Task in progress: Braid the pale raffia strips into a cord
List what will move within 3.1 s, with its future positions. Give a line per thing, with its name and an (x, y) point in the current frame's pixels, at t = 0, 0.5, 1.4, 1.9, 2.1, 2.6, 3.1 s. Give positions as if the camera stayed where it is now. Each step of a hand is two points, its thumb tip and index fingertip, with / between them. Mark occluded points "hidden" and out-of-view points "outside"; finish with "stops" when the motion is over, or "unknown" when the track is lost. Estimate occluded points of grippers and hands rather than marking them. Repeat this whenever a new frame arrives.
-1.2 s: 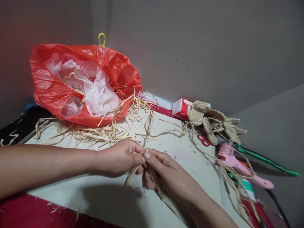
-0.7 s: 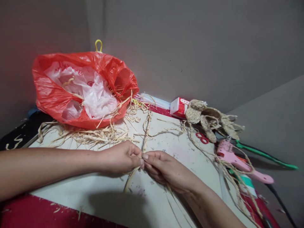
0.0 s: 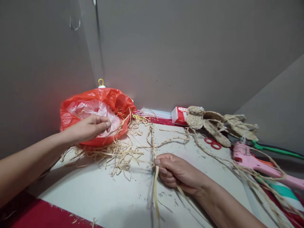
pale raffia strip: hidden hidden (111, 110) (115, 124) (115, 124) hidden hidden
left hand: (112, 126)/(105, 133) (127, 135)/(127, 138) (122, 88)/(124, 84) (108, 100)/(119, 93) (103, 106)/(110, 103) (133, 126)/(124, 127) (131, 125)/(130, 129)

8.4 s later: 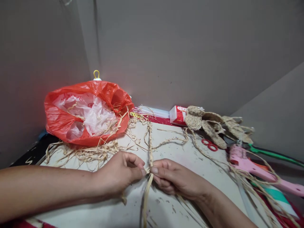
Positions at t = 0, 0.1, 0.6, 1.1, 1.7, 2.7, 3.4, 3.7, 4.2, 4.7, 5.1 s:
braided raffia cord: (151, 156) (150, 156) (149, 157) (148, 157) (148, 157) (143, 154) (143, 154) (143, 154) (142, 155) stops
pale raffia strip: (131, 184) (130, 182) (128, 184) (138, 175) (139, 175) hidden hidden hidden hidden hidden hidden
left hand: (150, 174)/(144, 173) (153, 176)/(145, 175) (150, 171)/(142, 171) (148, 173)/(143, 172) (149, 172)/(144, 176) (136, 168)/(131, 174) (137, 171)/(136, 174) (138, 171)/(136, 174) (135, 175)/(136, 178) (139, 173)/(137, 187) (141, 174)/(140, 183)
right hand: (151, 167)/(160, 182) (151, 168)/(159, 183) (150, 172)/(154, 187) (149, 173)/(153, 187) (149, 173)/(151, 188) (137, 169)/(148, 181) (138, 167)/(146, 187) (138, 166)/(150, 184) (138, 167)/(148, 183) (137, 171)/(140, 185) (139, 170)/(143, 186)

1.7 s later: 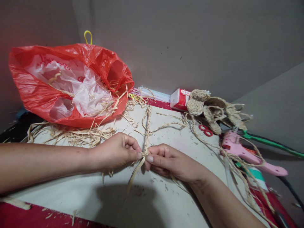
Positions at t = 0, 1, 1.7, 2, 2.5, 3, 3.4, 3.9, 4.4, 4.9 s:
braided raffia cord: (146, 141) (142, 137) (141, 138) (141, 138) (140, 139) (139, 140) (139, 140) (140, 140) stops
left hand: (147, 156)/(141, 160) (133, 152)/(127, 158) (133, 155)/(132, 158) (134, 155)/(132, 158) (132, 160)/(133, 162) (135, 156)/(133, 169) (137, 157)/(136, 166) (139, 157)/(134, 166) (139, 158)/(134, 166) (140, 161)/(137, 173)
right hand: (147, 157)/(147, 171) (134, 153)/(145, 165) (135, 151)/(143, 170) (136, 150)/(147, 168) (135, 151)/(145, 167) (134, 154)/(135, 168) (136, 154)/(139, 169) (134, 159)/(134, 170) (141, 162)/(152, 176) (141, 173)/(138, 180)

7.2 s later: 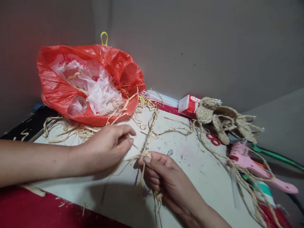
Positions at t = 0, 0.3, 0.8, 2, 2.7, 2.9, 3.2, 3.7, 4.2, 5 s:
left hand: (136, 149)/(135, 151) (144, 160)/(143, 167) (143, 157)/(142, 170) (158, 162)/(154, 175) (151, 163)/(148, 175) (149, 163)/(146, 174) (144, 162)/(145, 174) (147, 172)/(146, 179) (143, 150)/(142, 145) (143, 160)/(142, 172)
right hand: (144, 155)/(142, 166) (145, 156)/(145, 169) (144, 160)/(146, 173) (140, 179)/(138, 171) (143, 153)/(147, 172) (144, 156)/(150, 174) (143, 157)/(150, 174) (140, 157)/(142, 184) (142, 157)/(141, 169) (141, 163)/(143, 176)

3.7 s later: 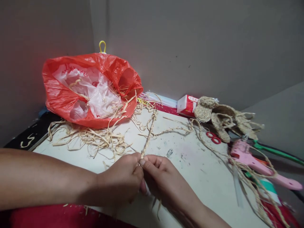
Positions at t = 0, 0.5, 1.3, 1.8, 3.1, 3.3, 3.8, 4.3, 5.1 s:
left hand: (147, 171)/(146, 178) (142, 149)/(141, 145) (143, 159)/(142, 171) (144, 162)/(139, 170) (147, 162)/(143, 170) (148, 163)/(143, 173) (143, 159)/(138, 168) (154, 168)/(153, 181) (141, 161)/(144, 165)
right hand: (139, 157)/(142, 182) (141, 157)/(141, 168) (141, 162)/(143, 175) (147, 168)/(157, 186) (142, 157)/(148, 174) (143, 157)/(154, 174) (140, 159)/(150, 173) (141, 155)/(142, 176) (139, 160)/(143, 174)

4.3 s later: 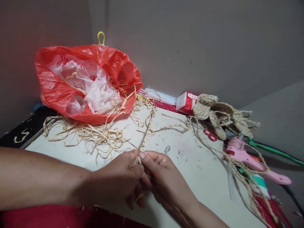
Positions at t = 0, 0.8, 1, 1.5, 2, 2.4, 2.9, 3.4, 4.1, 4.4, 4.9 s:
braided raffia cord: (143, 142) (143, 141) (144, 140) (145, 140) (146, 141) (143, 142) (141, 148) (141, 146) (140, 146) (139, 146) (141, 145)
thin raffia strand: hidden hidden hidden hidden hidden hidden hidden (112, 100) (121, 93) (148, 103) (164, 130)
left hand: (152, 164)/(150, 177) (139, 157)/(142, 161) (142, 158)/(137, 169) (148, 157)/(140, 166) (148, 155)/(138, 162) (144, 153)/(139, 159) (141, 158)/(135, 162) (139, 158)/(139, 165) (141, 157)/(137, 164) (142, 158)/(134, 163) (147, 155)/(140, 162)
right hand: (139, 151)/(139, 171) (137, 156)/(140, 170) (139, 159)/(144, 170) (140, 162)/(142, 172) (150, 163)/(162, 176) (163, 131)/(159, 136) (112, 121)/(108, 120) (106, 104)/(114, 108) (129, 92)/(130, 94) (157, 99)/(159, 105) (177, 130)/(173, 129)

